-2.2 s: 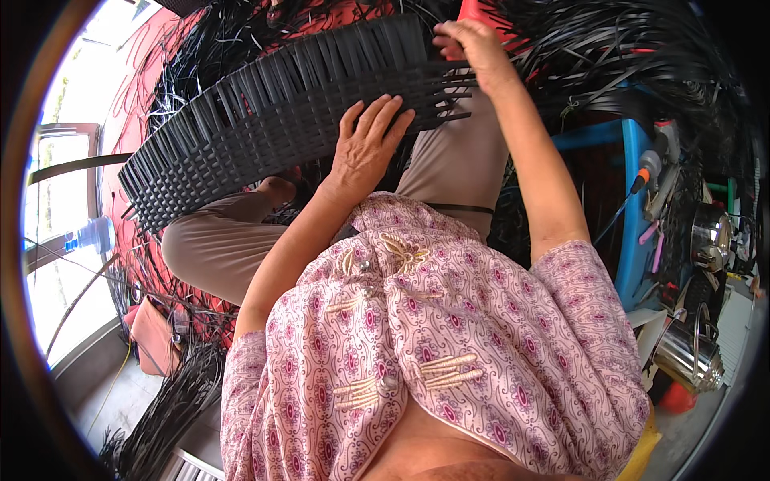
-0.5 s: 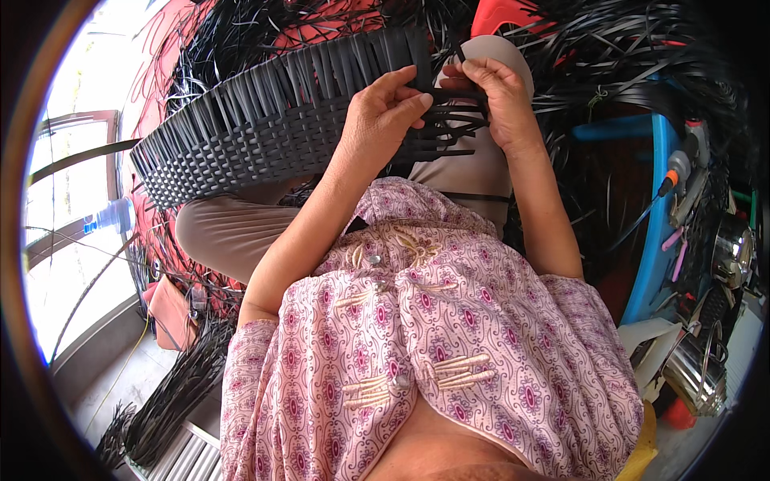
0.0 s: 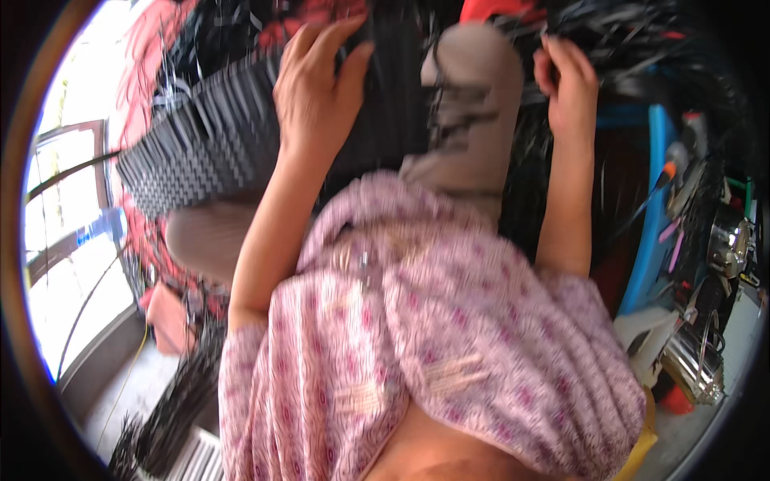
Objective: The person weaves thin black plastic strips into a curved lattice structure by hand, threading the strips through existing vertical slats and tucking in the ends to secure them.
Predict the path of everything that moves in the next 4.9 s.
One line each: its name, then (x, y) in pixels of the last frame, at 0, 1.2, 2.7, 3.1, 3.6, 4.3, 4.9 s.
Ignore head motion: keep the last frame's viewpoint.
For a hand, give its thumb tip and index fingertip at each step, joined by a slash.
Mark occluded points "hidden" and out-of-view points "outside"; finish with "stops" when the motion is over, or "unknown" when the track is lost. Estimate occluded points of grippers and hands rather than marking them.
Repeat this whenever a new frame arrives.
black woven lattice frame: (279, 120) (338, 116) (301, 108) (290, 132) (264, 144) (259, 138) (259, 138)
thin black plastic strip: hidden hidden (454, 68) (632, 145) hidden (465, 90) (436, 132)
left hand: (367, 47)/(359, 25) (386, 22)/(347, 27) (380, 28)/(354, 22) (367, 37)/(350, 35) (316, 18)/(315, 1) (305, 144)/(324, 124) (344, 172)/(349, 153)
right hand: (552, 45)/(541, 47) (455, 65)/(458, 64) (451, 66)/(447, 68) (653, 116)/(657, 103) unknown

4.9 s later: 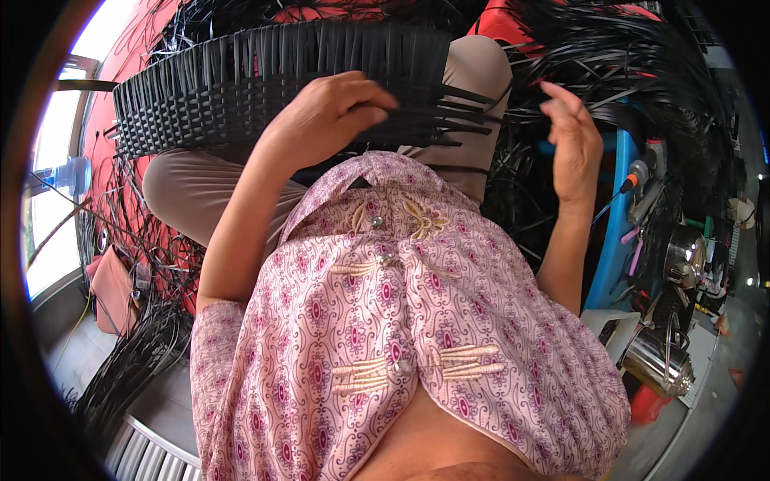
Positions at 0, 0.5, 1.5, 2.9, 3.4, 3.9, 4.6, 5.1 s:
thin black plastic strip: (463, 96) (441, 91) (456, 135) (429, 91) (425, 110) (447, 91) (445, 62) (438, 70)
left hand: (378, 113)/(384, 100) (398, 97)/(405, 82) (83, 78)/(92, 60) (403, 91)/(415, 87) (413, 104)/(416, 101) (421, 86)/(424, 89) (436, 69)/(418, 59) (429, 69)/(415, 56)
right hand: (546, 106)/(544, 92) (417, 123)/(421, 106) (462, 158)/(469, 154) (415, 115)/(412, 105) (425, 124)/(424, 125) (460, 100)/(459, 104) (455, 69)/(451, 80) (445, 75)/(441, 83)

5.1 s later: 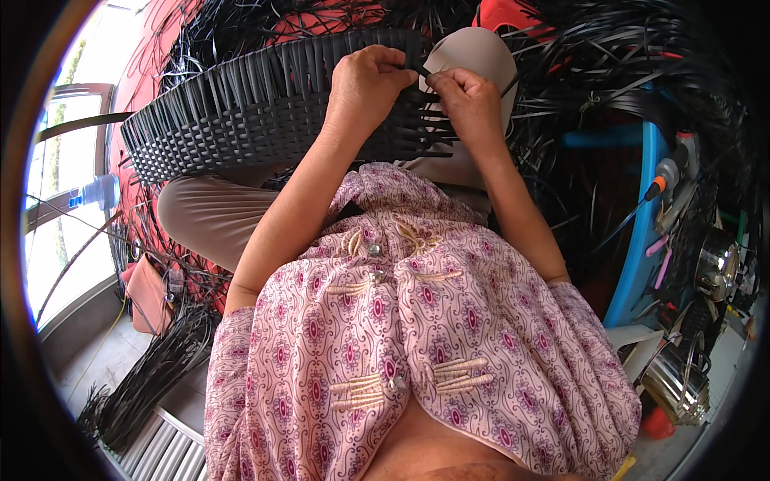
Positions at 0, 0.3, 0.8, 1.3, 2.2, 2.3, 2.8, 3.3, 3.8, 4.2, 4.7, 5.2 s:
black woven lattice frame: (279, 103) (276, 105) (274, 103) (271, 107) (237, 126) (237, 126) (252, 115) (255, 115) (250, 115) (223, 130) (223, 130) (238, 119)
thin black plastic strip: (425, 73) (421, 79) (419, 78) (426, 77) (344, 47) (369, 41) (387, 65) (377, 64) (374, 62) (312, 72) (332, 49) (346, 62)
left hand: (413, 75)/(397, 62) (407, 78)/(400, 60) (404, 75)/(395, 67) (381, 69)/(376, 62) (311, 45)/(315, 38) (335, 55)/(330, 53) (363, 64)/(351, 66) (359, 67)/(351, 65) (358, 65)/(351, 67) (292, 80)/(283, 83) (302, 61)/(306, 57) (330, 64)/(317, 56)
right hand: (432, 78)/(432, 88) (428, 81)/(424, 88) (427, 77)/(426, 83) (439, 78)/(439, 85) (367, 56)/(360, 56) (389, 55)/(387, 59) (398, 61)/(404, 70) (389, 65)/(396, 66) (383, 61)/(390, 61) (324, 69)/(330, 39) (339, 45)/(337, 47) (350, 58)/(359, 61)

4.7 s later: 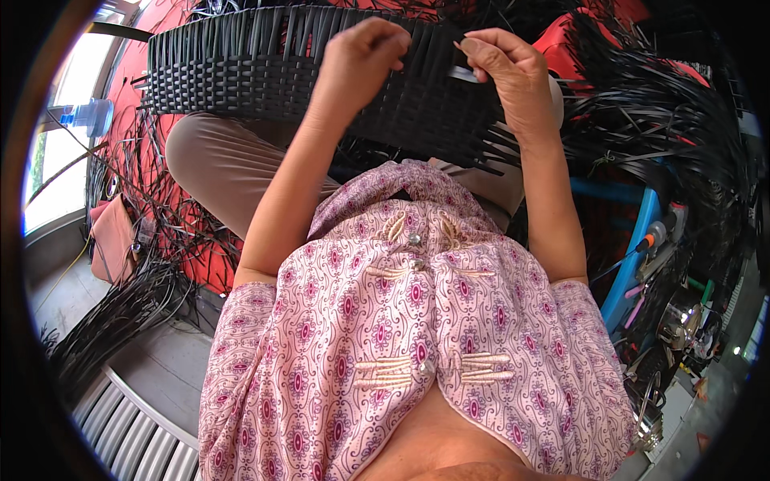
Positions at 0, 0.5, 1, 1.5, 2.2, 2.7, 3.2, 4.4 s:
thin black plastic strip: (448, 43) (438, 58) (432, 58) (421, 55) (403, 21) (409, 44) stops
left hand: (409, 40)/(409, 38) (422, 54)/(408, 41) (420, 53)/(411, 39) (409, 52)/(398, 49) (367, 17)/(364, 13) (390, 38)/(383, 27) (388, 37)/(383, 24) (380, 41)/(373, 43)
right hand: (467, 45)/(457, 45) (449, 57)/(452, 63) (439, 58)/(445, 64) (429, 53)/(439, 51) (421, 26)/(417, 32) (421, 41)/(426, 49) (407, 40)/(415, 46) (406, 45)/(423, 17)

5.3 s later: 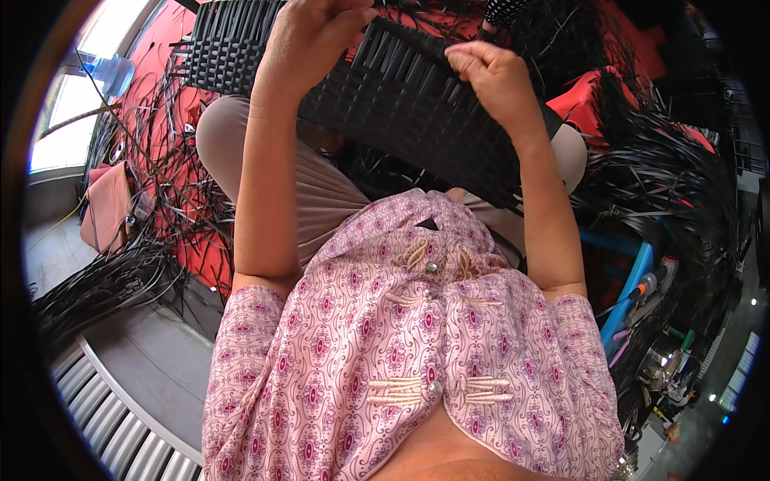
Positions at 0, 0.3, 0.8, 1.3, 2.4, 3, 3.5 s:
thin black plastic strip: (415, 36) (417, 17) (439, 70) (426, 67) (423, 61) (398, 30) (384, 5)
left hand: (376, 15)/(378, 4) (418, 3)/outside (424, 64)/(410, 56) (414, 61)/(407, 52) (414, 55)/(409, 53) (356, 16)/(357, 6) outside
right hand: (455, 49)/(452, 44) (437, 29)/(421, 17) (449, 66)/(448, 68) (434, 65)/(437, 73) (426, 61)/(428, 60) (422, 48)/(437, 27) (402, 27)/(399, 30)

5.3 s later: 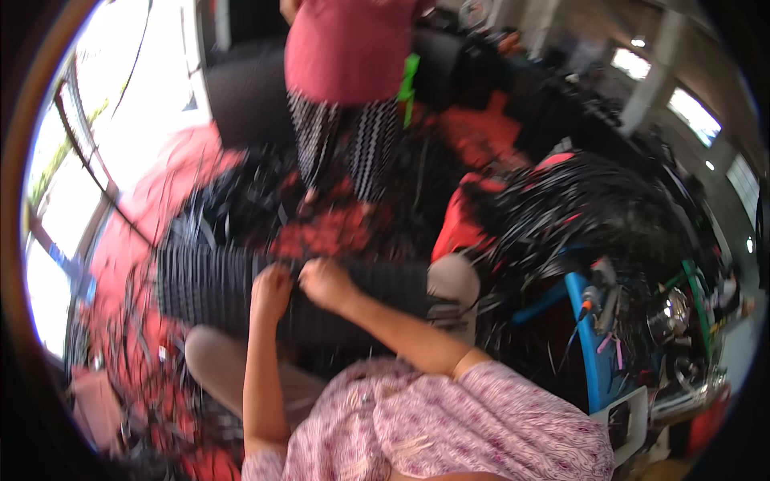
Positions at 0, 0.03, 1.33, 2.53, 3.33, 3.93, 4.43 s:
black woven lattice frame: (295, 298) (288, 307) (273, 315) (267, 310) (273, 308) (281, 308) (280, 304)
thin black plastic strip: (296, 279) (286, 286) (280, 276) (310, 286) (275, 278) stops
left hand: (278, 292)/(277, 287) (279, 290)/(278, 286) (256, 281)/(258, 283) (318, 311)/(305, 278) (261, 281)/(257, 281) (266, 282)/(258, 282) (260, 275)/(254, 274)
right hand: (294, 289)/(295, 285) (294, 289)/(294, 284) (299, 293)/(282, 273) (305, 241)/(300, 245) (285, 271)/(288, 276) (288, 273)/(295, 280) (285, 268)/(282, 275)

